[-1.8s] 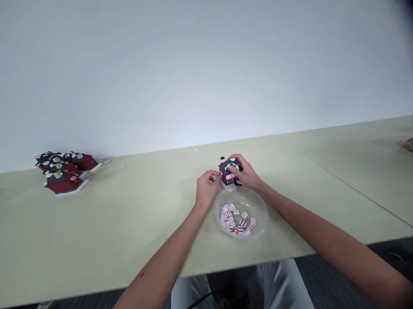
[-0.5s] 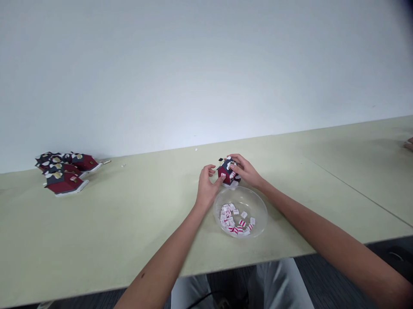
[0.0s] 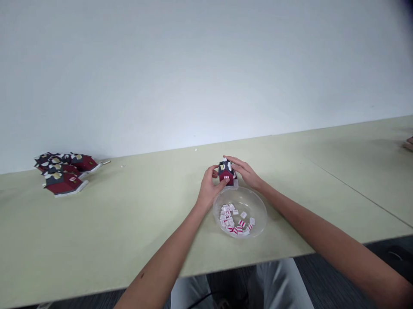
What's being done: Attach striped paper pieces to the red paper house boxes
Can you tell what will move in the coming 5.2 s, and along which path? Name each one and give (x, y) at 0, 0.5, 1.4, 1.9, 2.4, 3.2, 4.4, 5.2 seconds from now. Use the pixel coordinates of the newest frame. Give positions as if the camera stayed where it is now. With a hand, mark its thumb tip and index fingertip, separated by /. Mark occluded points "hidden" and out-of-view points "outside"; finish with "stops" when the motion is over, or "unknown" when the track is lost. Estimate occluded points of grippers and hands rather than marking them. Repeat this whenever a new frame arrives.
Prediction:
left hand: (226, 179)/(219, 167) (229, 180)/(218, 164) (229, 179)/(219, 160) (231, 181)/(224, 162) (231, 180)/(225, 163) (230, 179)/(221, 158) stops
right hand: (232, 165)/(223, 158) (226, 174)/(223, 155) (220, 168)/(215, 164) (222, 167)/(217, 171) (221, 164)/(216, 170) (220, 163)/(216, 170) (227, 159)/(218, 165) (226, 163)/(222, 169)

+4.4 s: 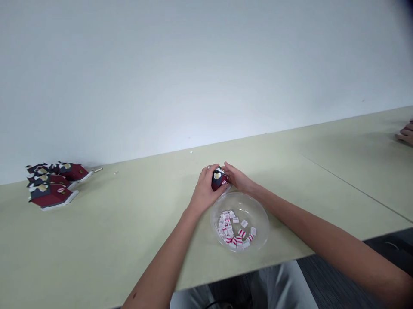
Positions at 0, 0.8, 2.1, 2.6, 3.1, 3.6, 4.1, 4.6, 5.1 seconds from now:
red paper house box: (219, 179) (219, 179) (218, 178) (219, 178) (208, 176) (212, 180) (214, 179) (200, 176) (161, 185)
red and white striped paper piece: (224, 182) (224, 183) hidden hidden hidden hidden (217, 179) (204, 177) hidden
left hand: (227, 185)/(220, 165) (227, 186)/(218, 163) (226, 182)/(222, 164) (227, 183)/(223, 164) (205, 170)/(202, 158) (212, 175)/(207, 161) (220, 181)/(214, 163) (206, 178)/(201, 162) (169, 181)/(161, 168)
right hand: (223, 162)/(214, 169) (222, 168)/(218, 174) (217, 174)/(217, 173) (221, 168)/(222, 165) (222, 168)/(218, 165) (221, 176)/(215, 173) (222, 176)/(217, 174) (228, 169)/(224, 162) (233, 167)/(232, 160)

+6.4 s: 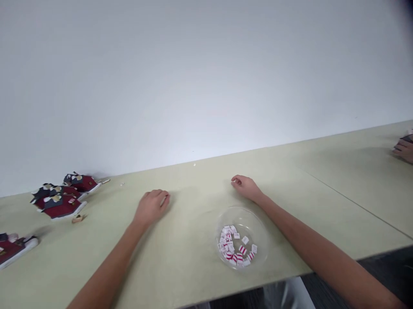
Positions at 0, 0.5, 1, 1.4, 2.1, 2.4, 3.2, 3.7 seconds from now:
left hand: (167, 198)/(168, 199) (208, 193)/(208, 192) (206, 201)/(208, 196) stops
right hand: (234, 183)/(232, 183) (236, 183)/(235, 183) (337, 167)/(323, 161) (350, 176)/(329, 164) (369, 177)/(347, 166) (369, 181)/(353, 168) (357, 172)/(336, 164) (355, 170)/(332, 162)

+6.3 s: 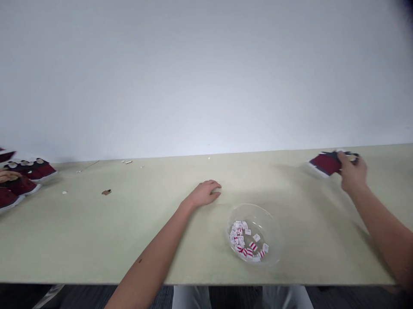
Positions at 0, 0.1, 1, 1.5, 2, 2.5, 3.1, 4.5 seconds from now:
red paper house box: hidden hidden (247, 175) (247, 176) (250, 178) (261, 180) (260, 178) (243, 184)
red and white striped paper piece: hidden hidden hidden hidden hidden hidden (243, 176) (228, 180)
left hand: (220, 193)/(222, 189) (220, 194)/(222, 189) (220, 192)/(222, 187) (220, 194)/(222, 189) (255, 213)/(254, 218) (248, 228)/(250, 231) (245, 180)/(250, 180) (232, 179)/(232, 179)

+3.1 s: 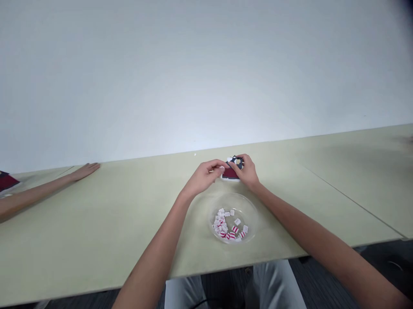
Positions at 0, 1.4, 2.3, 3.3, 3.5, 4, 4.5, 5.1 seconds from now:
red paper house box: (232, 168) (221, 175) stops
red and white striped paper piece: (222, 169) (211, 174) (214, 175) hidden hidden hidden hidden hidden
left hand: (224, 172)/(229, 172) (215, 173)/(215, 173) (215, 172)/(214, 175) (212, 175)/(213, 167) (213, 175)/(214, 167) stops
right hand: (231, 163)/(236, 158) (227, 175)/(222, 167) (225, 176)/(221, 161) (229, 168)/(225, 165) (230, 168)/(228, 163) (233, 168)/(225, 165) (230, 169)/(222, 162) (229, 168)/(227, 162)

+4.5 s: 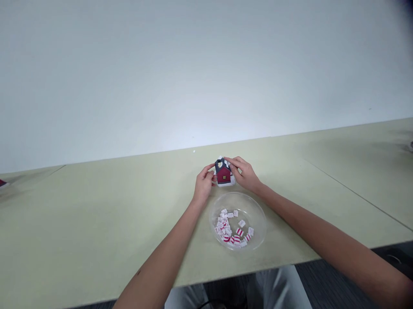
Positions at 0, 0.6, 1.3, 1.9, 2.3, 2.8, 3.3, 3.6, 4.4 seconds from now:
left hand: (215, 172)/(216, 164) (215, 172)/(217, 165) (216, 171)/(217, 165) (217, 170)/(216, 167) (217, 171)/(215, 170) (217, 170)/(216, 173) (213, 170)/(214, 170) (210, 170)/(210, 169) (212, 171)/(210, 167)
right hand: (232, 166)/(223, 158) (230, 165)/(228, 158) (226, 174)/(224, 159) stops

